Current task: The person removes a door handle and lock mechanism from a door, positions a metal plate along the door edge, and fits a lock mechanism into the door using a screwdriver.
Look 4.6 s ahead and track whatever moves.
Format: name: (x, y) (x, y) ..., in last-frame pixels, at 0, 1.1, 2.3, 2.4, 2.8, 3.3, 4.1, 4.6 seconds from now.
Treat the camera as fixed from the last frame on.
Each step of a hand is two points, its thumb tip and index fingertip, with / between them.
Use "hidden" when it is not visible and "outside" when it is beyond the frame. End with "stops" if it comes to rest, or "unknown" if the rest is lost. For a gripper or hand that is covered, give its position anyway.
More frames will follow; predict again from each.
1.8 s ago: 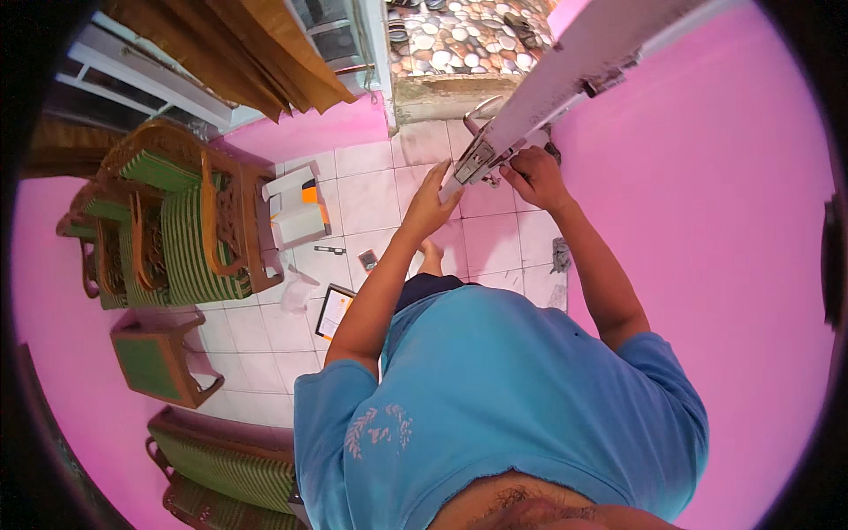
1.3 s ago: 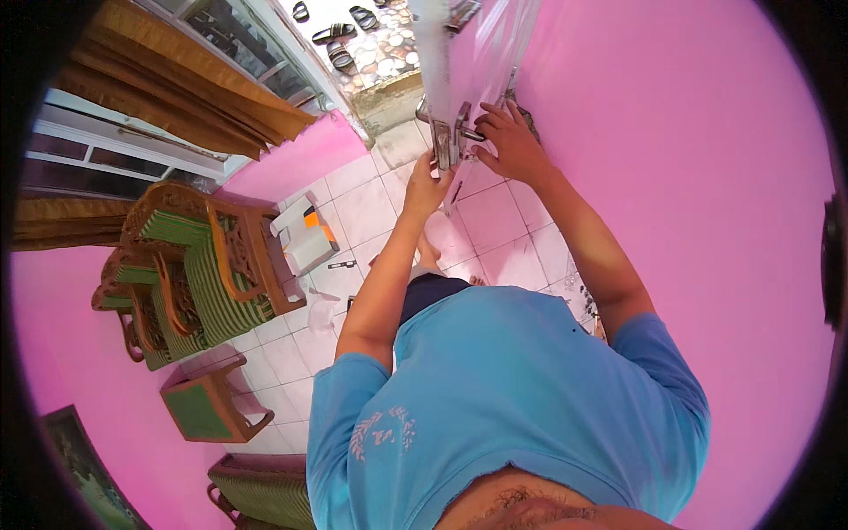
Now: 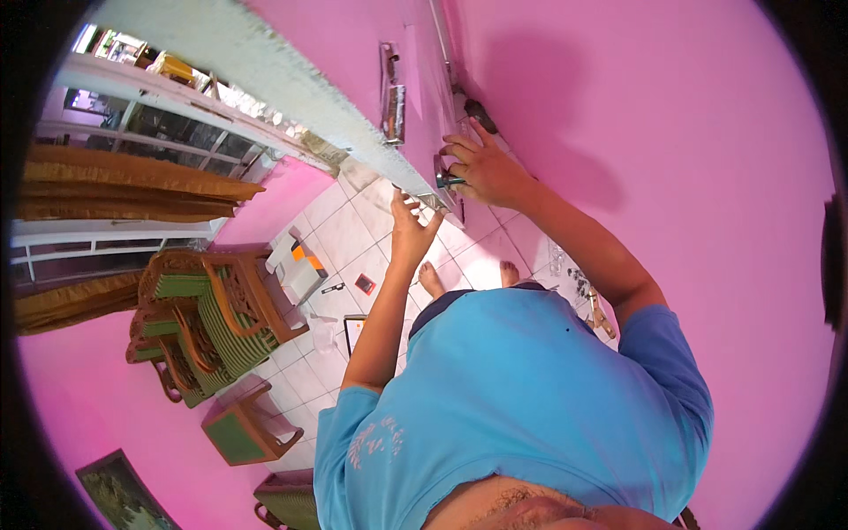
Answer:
white paneled door: (404, 113) (444, 94) (538, 69) (523, 84) stops
long screwdriver with red and black handle: hidden hidden hidden hidden hidden (526, 275) (536, 309) (556, 294)
left hand: (445, 213)/(402, 186) (491, 188)/(471, 170) (579, 199)/(565, 145) (585, 231)/(583, 194) (529, 293)/(526, 283) (430, 326)/(429, 320) (415, 290)/(412, 288) (429, 282)/(424, 280)
right hand: (459, 189)/(453, 171) (503, 186)/(497, 148) (559, 232)/(562, 216) (536, 234)/(539, 222) (454, 278)/(460, 278) (518, 304)/(522, 304) (536, 299)/(536, 304) (553, 299)/(559, 300)

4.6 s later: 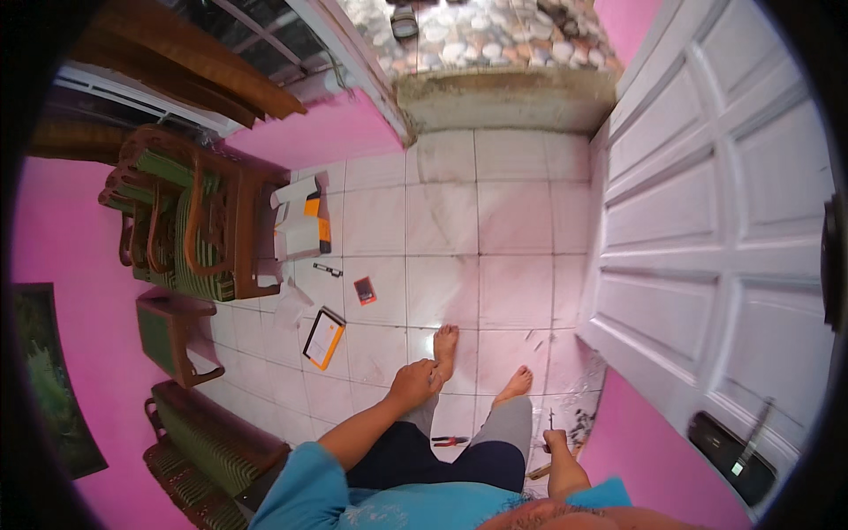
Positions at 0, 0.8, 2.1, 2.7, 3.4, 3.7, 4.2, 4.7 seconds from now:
long screwdriver with red and black handle: (551, 428) (554, 178) outside outside outside (398, 20) (406, 74) (439, 136)
left hand: (441, 376)/(436, 368) (318, 93)/(309, 103) outside outside/(352, 0) (348, 9)/(350, 14) (348, 87)/(370, 90) (354, 265)/(368, 266) (381, 296)/(392, 301)
right hand: (546, 434)/(550, 435) (567, 181)/(572, 186) outside outside outside outside (399, 50)/(397, 59) (422, 136)/(425, 129)

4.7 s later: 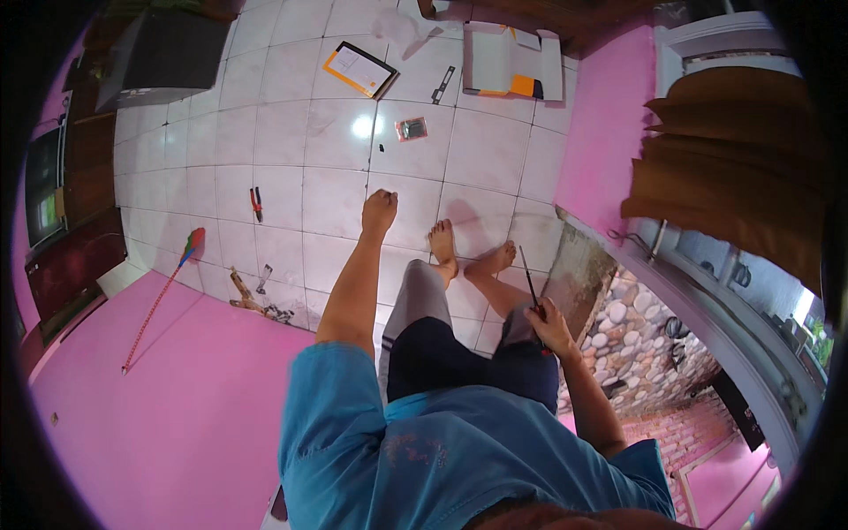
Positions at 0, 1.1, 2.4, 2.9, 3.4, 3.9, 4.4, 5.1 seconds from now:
long screwdriver with red and black handle: (534, 297) (527, 219) (610, 387) (670, 382) stops
flat metal strike plate: (443, 85) (439, 77) (611, 423) (690, 406) (729, 365) (732, 352) (735, 361) (736, 366)
left hand: (394, 192)/(388, 199) (434, 90)/(427, 90) (603, 381)/(601, 366) (684, 396)/(680, 383) (720, 352)/(714, 340) (724, 338)/(716, 329) (727, 347)/(720, 337) (730, 350)/(723, 343)
right hand: (530, 308)/(536, 309) (523, 235)/(530, 235) (590, 408)/(595, 394) (668, 385)/(667, 370) (666, 378)/(664, 368) stops

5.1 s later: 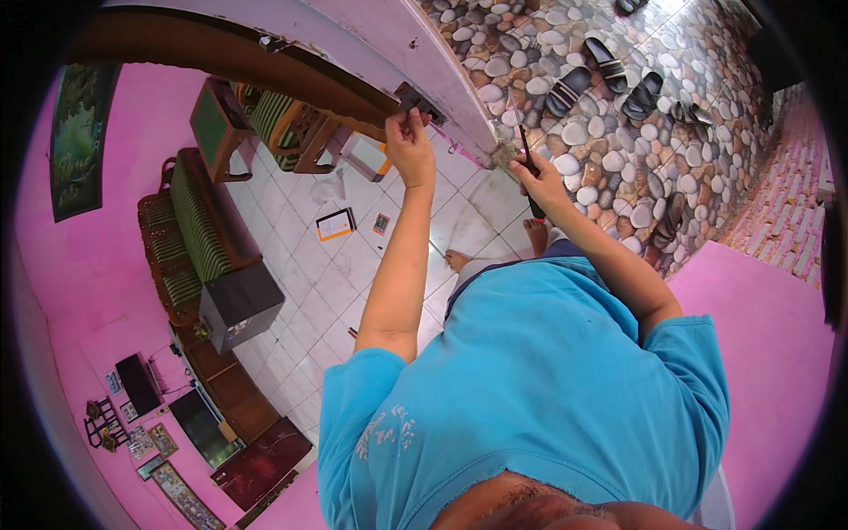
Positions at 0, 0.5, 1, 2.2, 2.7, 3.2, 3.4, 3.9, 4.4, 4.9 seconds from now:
long screwdriver with red and black handle: (527, 155) (534, 161) (533, 164) (501, 169) (470, 142) (478, 145) (498, 161) (518, 173) stops
right hand: (513, 164)/(513, 164) (519, 170)/(519, 169) (519, 174)/(520, 173) (507, 183)/(500, 174) (488, 158)/(468, 130) (497, 162)/(476, 135) (517, 182)/(502, 156) (535, 194)/(524, 171) stops

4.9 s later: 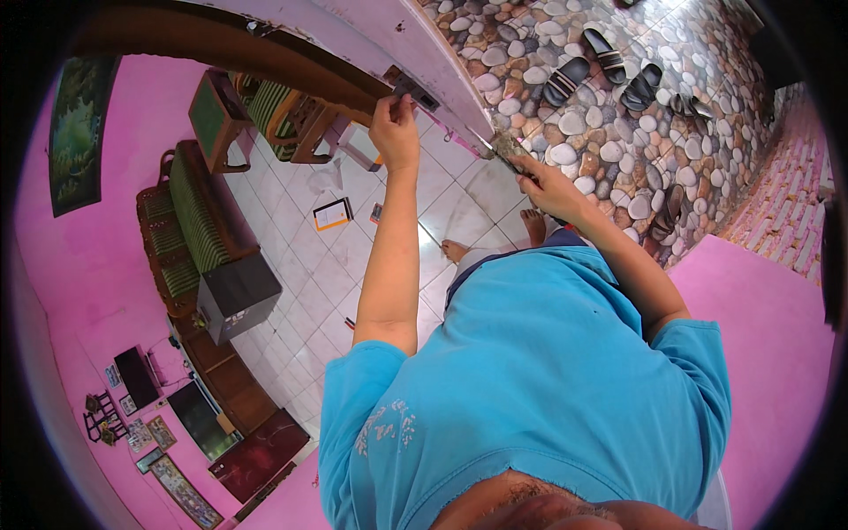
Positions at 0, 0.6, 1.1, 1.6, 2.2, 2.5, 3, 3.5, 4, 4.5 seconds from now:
long screwdriver with red and black handle: (507, 160) (509, 165) (514, 172) (523, 155) (507, 150) (505, 150) (503, 147) (521, 148) (541, 152) (538, 153)
flat metal strike plate: (413, 90) (413, 92) (412, 93) (470, 157) (469, 148) (467, 149) (465, 146) (450, 137) (421, 100) (414, 90)
left hand: (410, 97)/(405, 101) (407, 95)/(401, 102) (409, 101)/(402, 106) (457, 155)/(457, 159) (440, 146)/(450, 142) (443, 145)/(452, 142) (436, 142)/(445, 141) (437, 138)/(435, 136) (414, 105)/(409, 107) (409, 98)/(405, 103)
right hand: (522, 180)/(512, 160) (526, 183)/(515, 162) (525, 190)/(516, 168) (506, 180)/(514, 169) (498, 173)/(499, 170) (496, 172)/(497, 171) (493, 169)/(492, 165) (504, 158)/(503, 153) (529, 163)/(528, 161) (527, 164)/(527, 162)

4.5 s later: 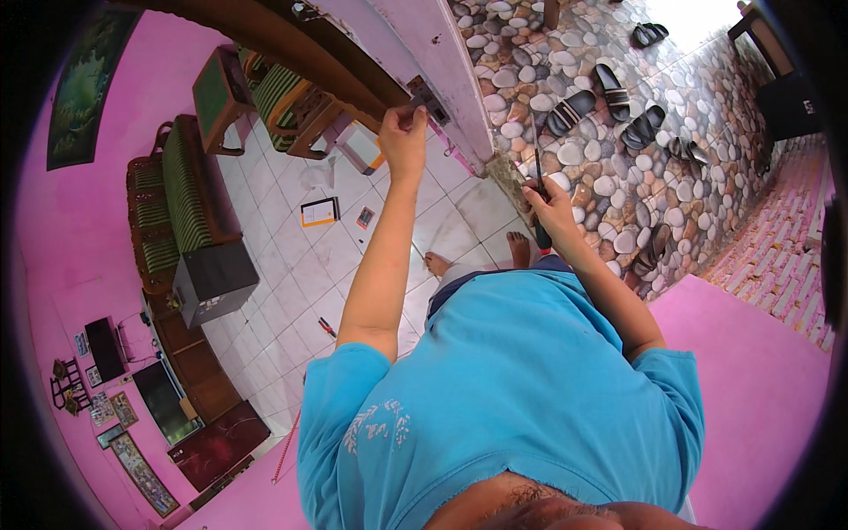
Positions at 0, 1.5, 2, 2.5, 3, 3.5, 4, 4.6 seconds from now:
long screwdriver with red and black handle: (539, 180) (506, 197) (513, 196) (493, 179) (482, 110) (471, 97) stops
right hand: (527, 190)/(526, 188) (502, 211)/(507, 214) (509, 209)/(513, 210) (494, 193)/(506, 196) (451, 109)/(467, 114) (435, 106)/(459, 100) stops

